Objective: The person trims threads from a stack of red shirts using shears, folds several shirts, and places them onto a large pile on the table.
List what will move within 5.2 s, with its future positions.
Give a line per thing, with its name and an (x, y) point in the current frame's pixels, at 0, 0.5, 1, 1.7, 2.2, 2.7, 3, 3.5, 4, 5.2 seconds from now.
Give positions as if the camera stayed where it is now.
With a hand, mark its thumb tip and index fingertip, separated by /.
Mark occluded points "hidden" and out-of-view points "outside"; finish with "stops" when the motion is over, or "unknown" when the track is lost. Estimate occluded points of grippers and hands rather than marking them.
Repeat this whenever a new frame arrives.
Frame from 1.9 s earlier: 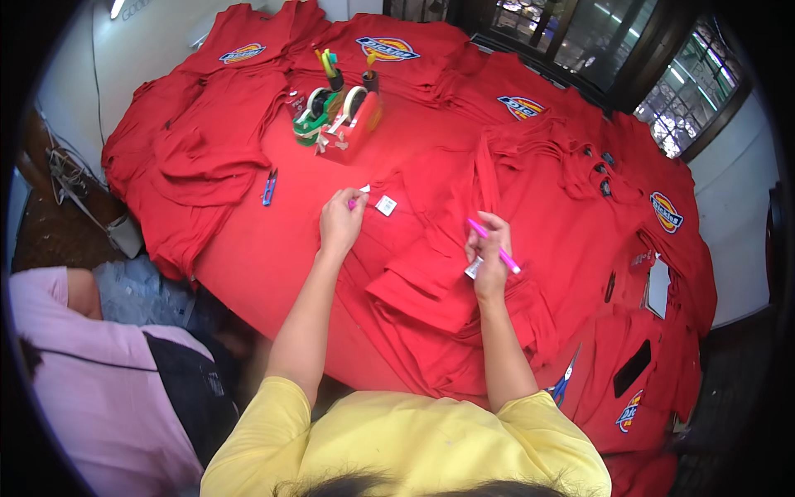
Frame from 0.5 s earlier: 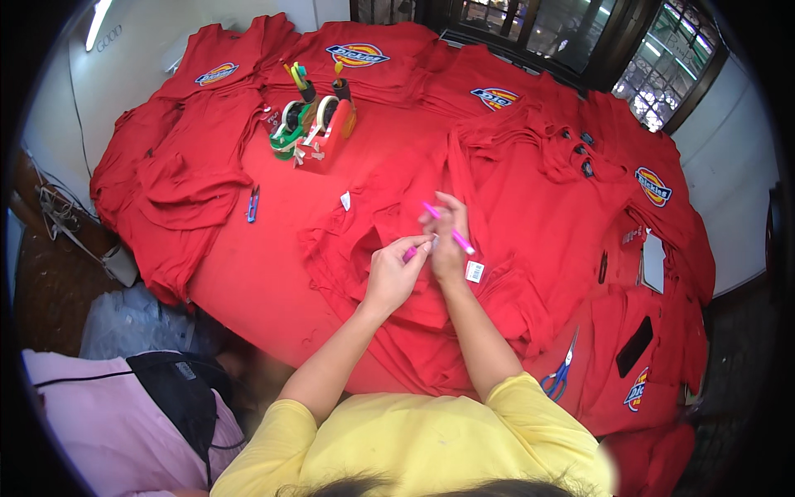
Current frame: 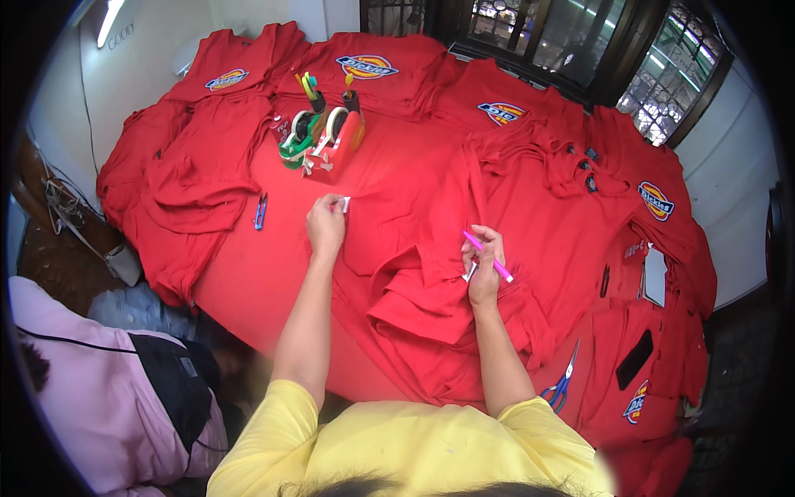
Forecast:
pink marker pen: (488, 256) (441, 238) (453, 241) (509, 221) (440, 232) (375, 195) (371, 220) (376, 217) (567, 301) (513, 317)
small pink pen cap: (397, 246) (377, 224) hidden hidden hidden hidden (326, 226) (340, 229) hidden hidden
stack of red shirts: (491, 255) (500, 257) (490, 263) (464, 267) (473, 265) (471, 243) (456, 247) (454, 246) (485, 275) (478, 280)
left hand: (341, 200)/(338, 199) (398, 218)/(403, 219) (431, 245)/(431, 237) (467, 333)/(480, 306) (327, 220)/(324, 217) (333, 209)/(337, 210) (342, 219)/(345, 220) (356, 225)/(359, 225) (448, 329)/(452, 283) (427, 267)/(436, 257)
right hand: (492, 242)/(474, 228) (421, 218)/(413, 221) (446, 224)/(442, 208) (524, 203)/(493, 208) (429, 219)/(419, 228) (356, 183)/(352, 187) (359, 206)/(353, 214) (366, 201)/(371, 193) (580, 284)/(568, 269) (503, 305)/(521, 293)

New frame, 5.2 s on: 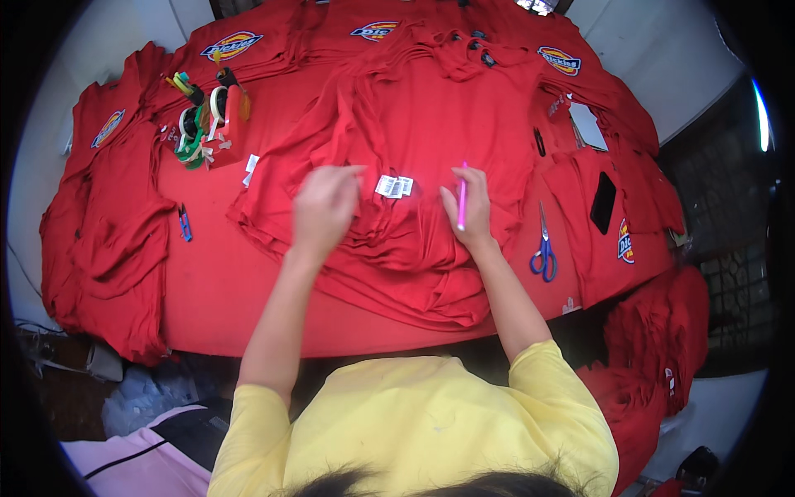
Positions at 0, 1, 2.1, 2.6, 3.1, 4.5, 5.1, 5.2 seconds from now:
pink marker pen: (462, 196) (463, 270) (452, 241) (515, 136) (572, 95) (541, 119) stops
stack of red shirts: (410, 174) (391, 182) (411, 176) (400, 169) (395, 178) stops
left hand: (354, 182)/(358, 169) (279, 181)/(266, 162) (375, 220)/(377, 192) (240, 203)/(225, 204) (234, 207)/(219, 212) (238, 205)/(220, 213) (235, 198)/(226, 202) (232, 192)/(228, 195)
right hand: (447, 190)/(459, 170) (446, 265)/(454, 246) (433, 238)/(441, 240) (521, 158)/(521, 146) (567, 107)/(569, 105) (550, 131)/(551, 124) (480, 304)/(469, 285) (503, 296)/(495, 285)

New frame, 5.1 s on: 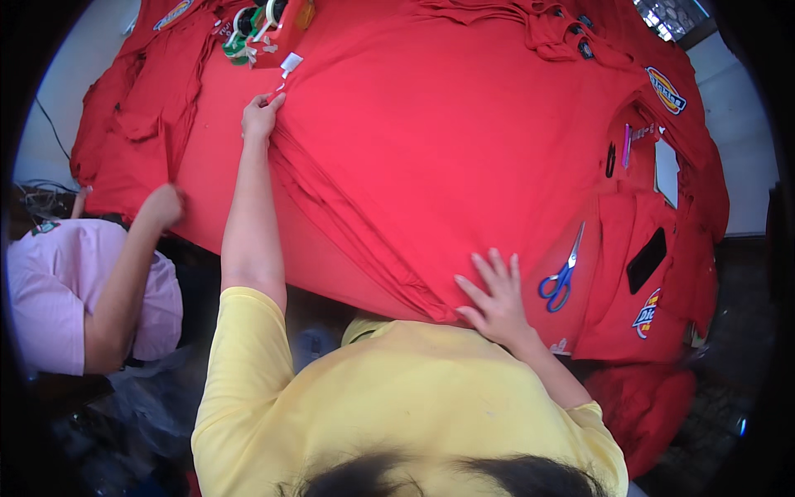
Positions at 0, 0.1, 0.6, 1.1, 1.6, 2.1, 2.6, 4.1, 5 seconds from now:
stack of red shirts: (441, 143) (437, 138) (437, 160) (450, 135) (438, 129) (435, 159) (437, 172) (415, 154) (420, 159)
left hand: (274, 99)/(266, 100) (273, 93)/(269, 94) (261, 82)/(262, 74) (271, 80)/(281, 74) (282, 63)/(280, 73) (288, 116)/(275, 107) (255, 95)/(251, 97) (270, 93)/(267, 96) (265, 60)/(266, 60)
right hand: (469, 303)/(466, 278) (496, 306)/(493, 292) (481, 329)/(482, 314) (546, 265)/(543, 265) (554, 259)/(550, 257) (475, 316)/(487, 300) (482, 321)/(489, 309) (486, 319)/(488, 314) (500, 290)/(500, 285)

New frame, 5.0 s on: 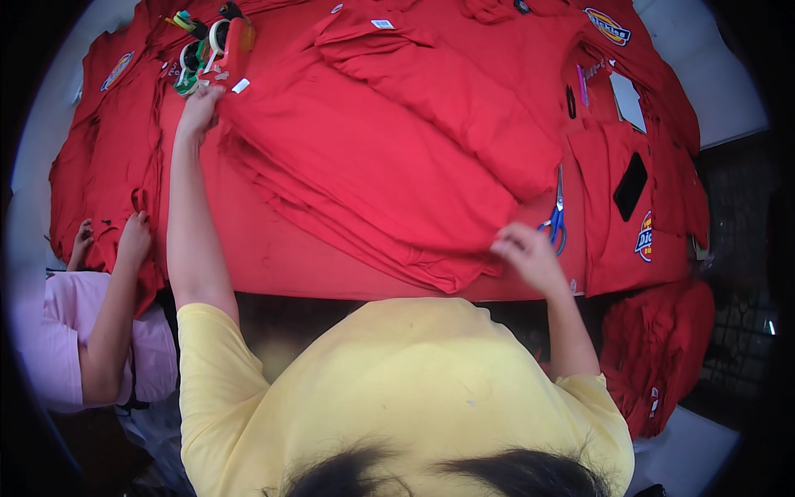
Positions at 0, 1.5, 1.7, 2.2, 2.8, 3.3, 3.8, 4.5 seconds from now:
left hand: (221, 88)/(221, 89) (220, 126)/(220, 109) (218, 130)/(218, 114) (218, 101)/(222, 104) (230, 96)/(233, 109) (253, 119)/(239, 111) (233, 89)/(228, 92) (243, 139)/(233, 142)
right hand: (499, 247)/(498, 243) (486, 282)/(493, 264) (489, 282)/(497, 264) (515, 232)/(511, 232) (519, 226)/(516, 225) (509, 226)/(504, 217) (495, 254)/(497, 241) (471, 289)/(463, 278)

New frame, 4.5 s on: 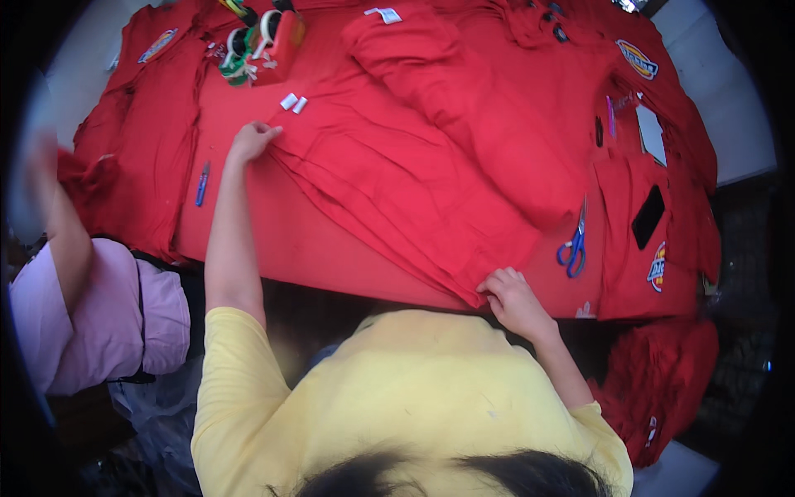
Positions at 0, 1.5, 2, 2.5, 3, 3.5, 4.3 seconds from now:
blue-handled scissors: (576, 242) (587, 253) (589, 260) (525, 292) (509, 300) stops
stack of red shirts: (429, 155) (449, 172) (452, 155) (454, 157) (462, 158) stops
left hand: (277, 133)/(267, 135) (409, 228)/(391, 232) (487, 292)/(486, 284) (445, 237)/(445, 226) (464, 265)/(466, 246) (473, 274)/(472, 253) (472, 277)/(466, 253)
right hand: (491, 299)/(485, 288) (577, 270)/(593, 254) (584, 274)/(595, 259) (527, 306)/(525, 278) (508, 324)/(514, 288) (511, 325)/(508, 293) (517, 323)/(514, 291)

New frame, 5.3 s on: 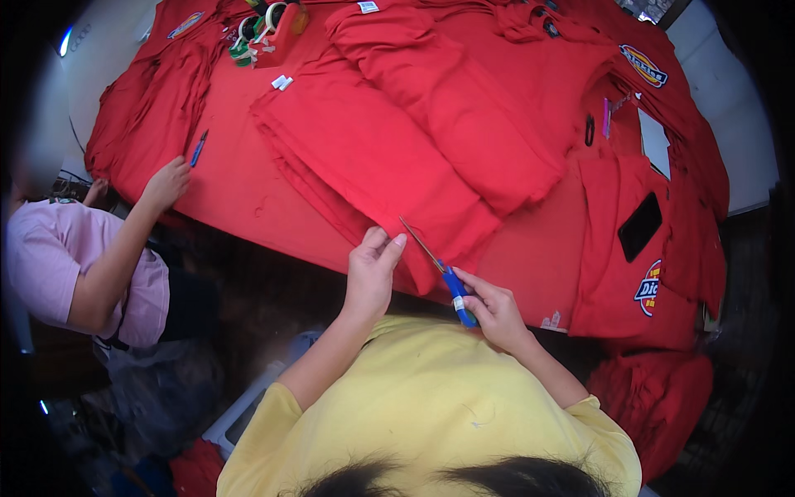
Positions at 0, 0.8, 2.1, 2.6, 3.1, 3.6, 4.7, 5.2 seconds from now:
blue-handled scissors: (447, 275) (429, 245) (394, 211) (432, 201) (478, 220) (433, 276) (489, 233) (564, 231)
stack of red shirts: (416, 130) (406, 134) (392, 122) (392, 125) (389, 133) (411, 140) (399, 122) (404, 128)
left hand: (406, 246)/(403, 222) (398, 230)/(391, 199) (364, 195)/(357, 169) (356, 211)/(349, 205) (363, 255)/(360, 253) (281, 105)/(268, 105) (260, 76)/(251, 71) (332, 52)/(326, 50)
right hand: (463, 302)/(457, 268) (442, 270)/(440, 236) (413, 235)/(407, 203) (442, 239)/(438, 195) (471, 255)/(483, 213) (445, 299)/(440, 255) (482, 263)/(502, 228) (540, 256)/(569, 232)

